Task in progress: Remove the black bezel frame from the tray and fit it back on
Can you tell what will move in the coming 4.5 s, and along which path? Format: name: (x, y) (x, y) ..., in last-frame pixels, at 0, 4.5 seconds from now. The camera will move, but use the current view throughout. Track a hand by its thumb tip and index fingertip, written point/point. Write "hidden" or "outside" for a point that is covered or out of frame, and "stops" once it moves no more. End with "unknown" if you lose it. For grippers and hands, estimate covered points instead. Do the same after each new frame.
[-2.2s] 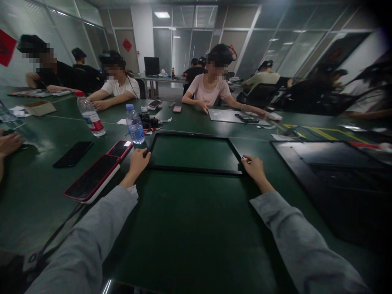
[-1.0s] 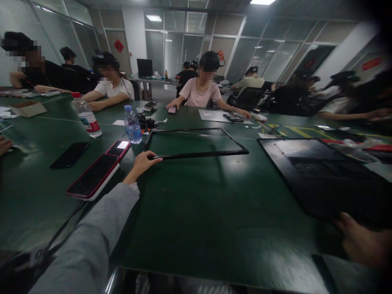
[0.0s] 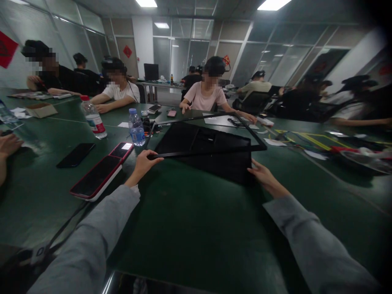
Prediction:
black bezel frame: (203, 136) (293, 135)
left hand: (162, 159)/(157, 156) (148, 152)/(148, 149)

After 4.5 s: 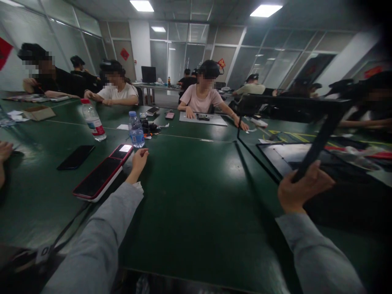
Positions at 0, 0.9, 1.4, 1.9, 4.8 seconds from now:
black bezel frame: (283, 135) (189, 150) (190, 154) (188, 154) (196, 144)
left hand: (147, 152)/(148, 150) (149, 155)/(148, 150) (150, 157)/(149, 155) (149, 155)/(148, 152) (165, 160)/(160, 157)
right hand: (288, 172)/(315, 161) (230, 156)/(230, 151) (231, 160)/(229, 155) (230, 160)/(230, 156) unknown

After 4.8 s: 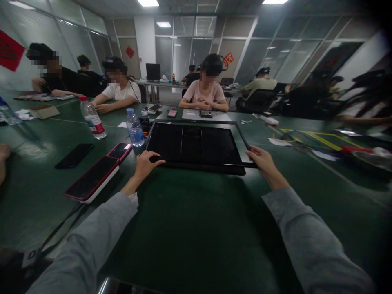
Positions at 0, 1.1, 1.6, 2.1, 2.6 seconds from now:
left hand: (163, 160)/(159, 157) (148, 156)/(146, 146) (147, 154)/(145, 149) (150, 154)/(147, 149) (147, 151)/(145, 149)

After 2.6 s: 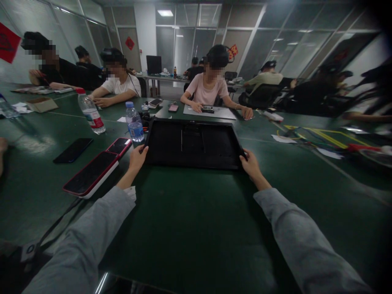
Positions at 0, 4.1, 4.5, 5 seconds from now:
black bezel frame: (194, 144) (344, 132) (223, 130) (192, 147)
black plastic tray panel: (194, 145) (357, 185) stops
right hand: (238, 155)/(241, 149) (335, 184)/(389, 174) (277, 157)/(293, 144) (238, 154)/(239, 148)

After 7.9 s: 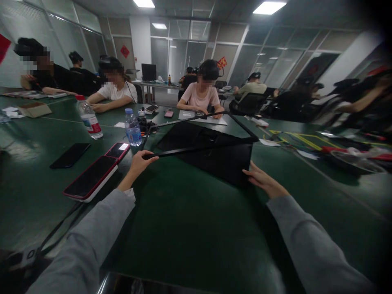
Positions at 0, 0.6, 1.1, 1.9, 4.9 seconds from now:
black bezel frame: (199, 135) (192, 142) (190, 146) (190, 147) (249, 135)
black plastic tray panel: (207, 151) (190, 146) (190, 146) (190, 148) (308, 176)
left hand: (157, 158)/(153, 155) (161, 162)/(157, 158) (161, 166)/(157, 162) (146, 153)/(145, 149) (145, 150)/(142, 147)
right hand: (241, 172)/(243, 159) (235, 151)/(237, 146) unknown

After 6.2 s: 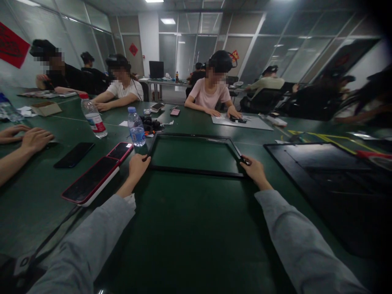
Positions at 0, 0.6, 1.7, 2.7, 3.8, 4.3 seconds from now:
black bezel frame: (195, 154) (194, 154) (195, 145) (195, 155) (202, 145) (204, 140)
black plastic tray panel: (331, 186) (331, 186) (331, 186) (331, 186) hidden (272, 168)
left hand: (150, 157)/(148, 157) (149, 158)/(147, 156) (146, 153)/(146, 150) (162, 164)/(160, 157) (164, 163)/(160, 161) (162, 161)/(158, 158)
right hand: (241, 163)/(241, 156) (243, 168)/(243, 158) (245, 163)/(247, 155) (246, 169)/(242, 163) unknown

